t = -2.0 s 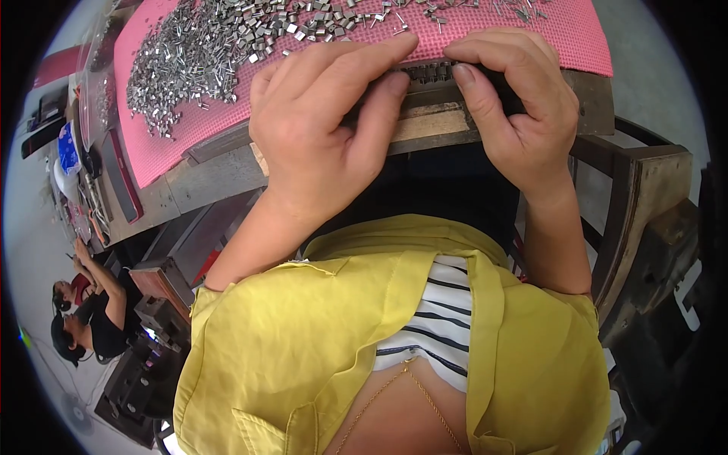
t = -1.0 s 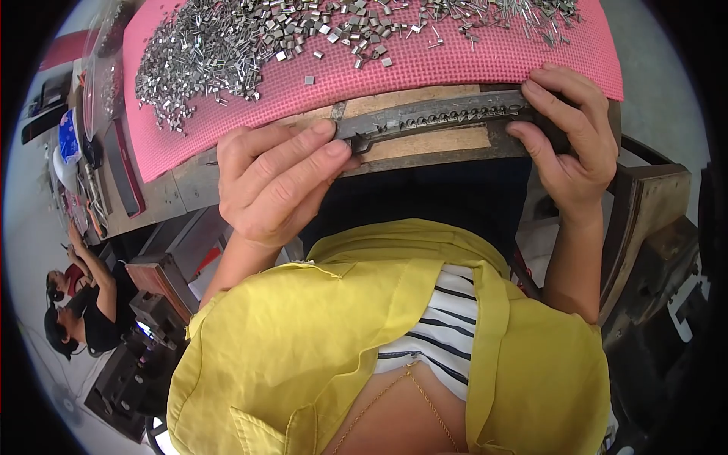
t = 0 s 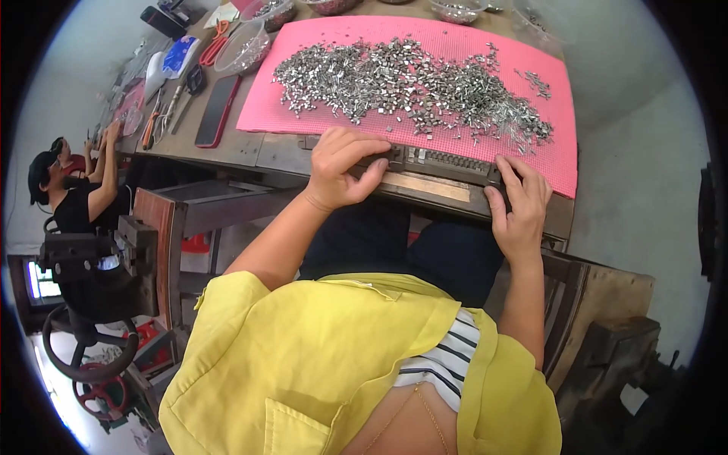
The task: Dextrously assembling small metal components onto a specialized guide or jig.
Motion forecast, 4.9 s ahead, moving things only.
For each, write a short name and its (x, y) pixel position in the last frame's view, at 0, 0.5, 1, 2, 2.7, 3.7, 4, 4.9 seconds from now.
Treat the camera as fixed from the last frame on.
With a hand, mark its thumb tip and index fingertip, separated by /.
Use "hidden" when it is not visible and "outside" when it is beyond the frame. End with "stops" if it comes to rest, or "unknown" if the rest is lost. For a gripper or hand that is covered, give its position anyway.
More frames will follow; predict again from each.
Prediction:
left hand: (380, 161)/(385, 147) (389, 128)/(387, 120) (396, 117)/(392, 113) stops
right hand: (489, 191)/(499, 159) (479, 165)/(475, 138) (432, 134)/(426, 131) (437, 131)/(445, 131) (436, 129)/(443, 133) (433, 124)/(440, 130) (434, 124)/(440, 126) (447, 133)/(449, 125)

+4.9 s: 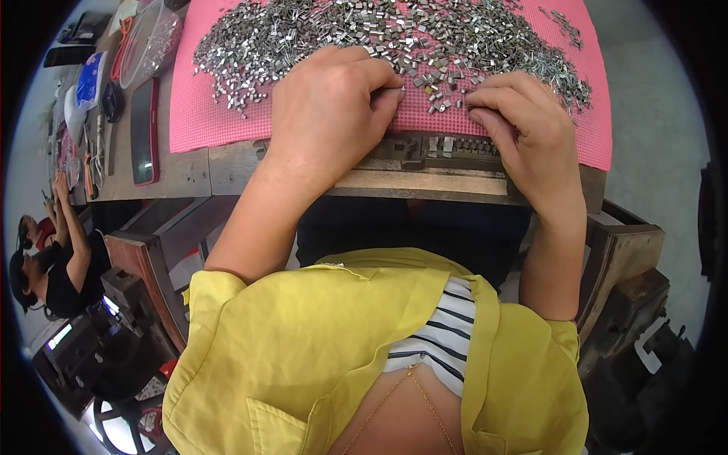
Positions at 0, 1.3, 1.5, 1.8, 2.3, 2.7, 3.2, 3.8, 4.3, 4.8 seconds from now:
small silver metal piece: hidden hidden hidden hidden hidden (443, 130) (449, 135) (455, 140) hidden hidden
left hand: (392, 91)/(385, 89) (391, 91)/(394, 80) (390, 91)/(393, 80) (392, 91)/(392, 81) (385, 80)/(382, 67) (421, 132)/(429, 117) (430, 142)/(447, 131) (428, 144)/(447, 127) (428, 148)/(456, 138) (410, 107)/(425, 86)
right hand: (476, 112)/(480, 102) (473, 108)/(478, 101) (472, 107)/(479, 102) (476, 106)/(480, 99) (474, 108)/(474, 108) (485, 131)/(488, 124) (481, 146)/(477, 133) (499, 148)/(492, 139) (490, 147)/(487, 136) (491, 138)/(487, 127)

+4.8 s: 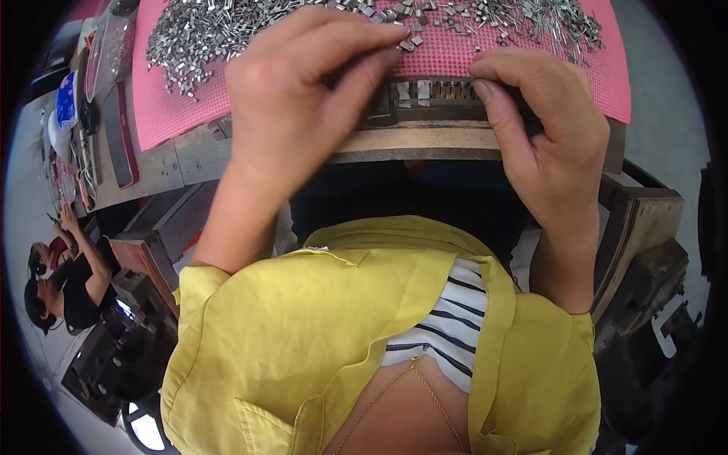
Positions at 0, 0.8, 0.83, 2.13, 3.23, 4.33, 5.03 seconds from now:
left hand: (380, 56)/(394, 29) (373, 43)/(378, 31) (372, 48)/(378, 35) (344, 71)/(337, 55) (358, 58)/(370, 36) (435, 96)/(453, 82) (455, 101)/(466, 87)
right hand: (488, 85)/(481, 71) (439, 10)/(443, 11) (444, 17)/(449, 18) (457, 33)/(451, 24) (520, 90)/(517, 74) (515, 109)/(508, 87) (525, 101)/(526, 87)

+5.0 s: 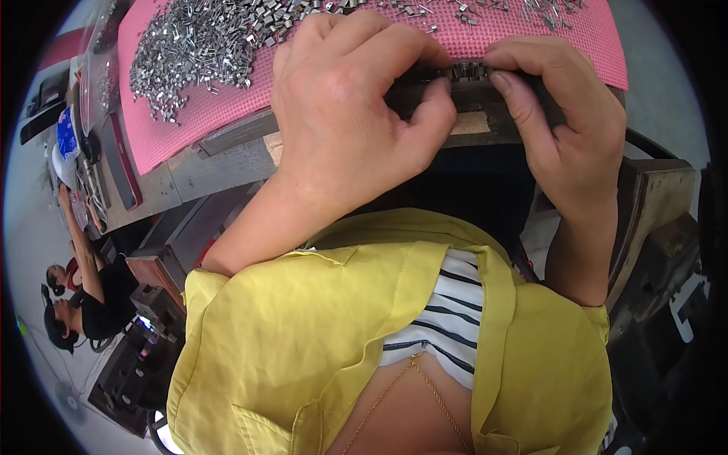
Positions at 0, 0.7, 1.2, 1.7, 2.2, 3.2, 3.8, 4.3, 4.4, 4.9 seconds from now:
small square metal piece: hidden hidden hidden hidden hidden hidden hidden (368, 41) (364, 40) (522, 67)
left hand: (426, 86)/(432, 69) (438, 79)/(432, 56) (290, 53)/(285, 37) (360, 56)/(363, 34) (332, 50)/(336, 38) (334, 47)/(332, 34) (333, 51)/(338, 34) (332, 51)/(332, 36) (331, 50)/(331, 35) (394, 51)/(398, 37)
right hand: (502, 74)/(498, 59) (522, 74)/(519, 60) (503, 57)/(495, 39) (398, 44)/(403, 33) (383, 43)/(400, 43) (413, 24)/(409, 13) (390, 37)/(384, 23) (388, 38)/(381, 30) (390, 34)/(376, 19) (535, 73)/(533, 53)

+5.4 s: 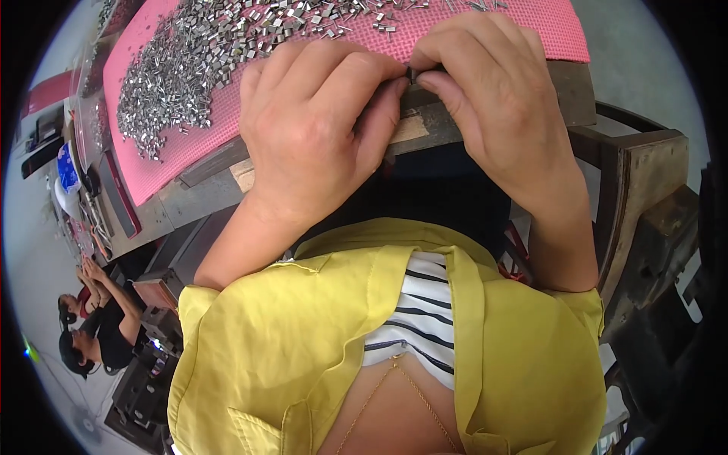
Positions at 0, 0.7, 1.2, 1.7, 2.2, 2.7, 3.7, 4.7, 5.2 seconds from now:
hinged slotted metal jig: (414, 98) (414, 98) (414, 98) (414, 98) (302, 121) (306, 119) (292, 130) (387, 105) (346, 107)
left hand: (382, 82)/(385, 72) (348, 99)/(363, 73) (226, 171)/(215, 156) (234, 177)/(222, 164) (205, 182)/(163, 162) (210, 172)/(177, 155) (213, 227)/(131, 291) (378, 133)/(399, 62) (291, 98)/(275, 58)
right hand: (438, 80)/(430, 58) (437, 78)/(432, 59) (433, 79)/(433, 71) (436, 77)/(438, 70) (433, 75)/(437, 65) (436, 69)/(436, 62) (461, 81)/(446, 54) (481, 129)/(465, 109) (498, 37)/(499, 13)

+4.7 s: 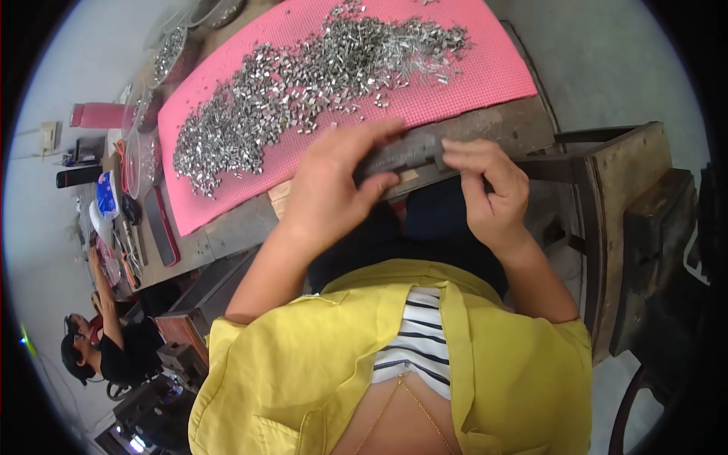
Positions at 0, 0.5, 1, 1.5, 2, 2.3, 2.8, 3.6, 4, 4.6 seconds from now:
hinged slotted metal jig: (392, 157) (363, 161) stops
left hand: (387, 179)/(397, 124) (324, 152)/(314, 122) (333, 120)/(339, 106) (344, 116)/(346, 111) (344, 136)/(347, 129) (345, 133)/(345, 129) (368, 148)/(368, 139) (377, 153)/(380, 146) (375, 155)/(378, 132) (339, 111)/(340, 107)
right hand: (465, 168)/(446, 152) (466, 94)/(463, 75) (487, 72)/(489, 68) (489, 76)/(483, 65) (428, 132)/(425, 126) (428, 135)/(425, 130) (428, 138)/(422, 133) (422, 120)/(414, 116) (421, 121)/(412, 115) (393, 116)/(382, 113)

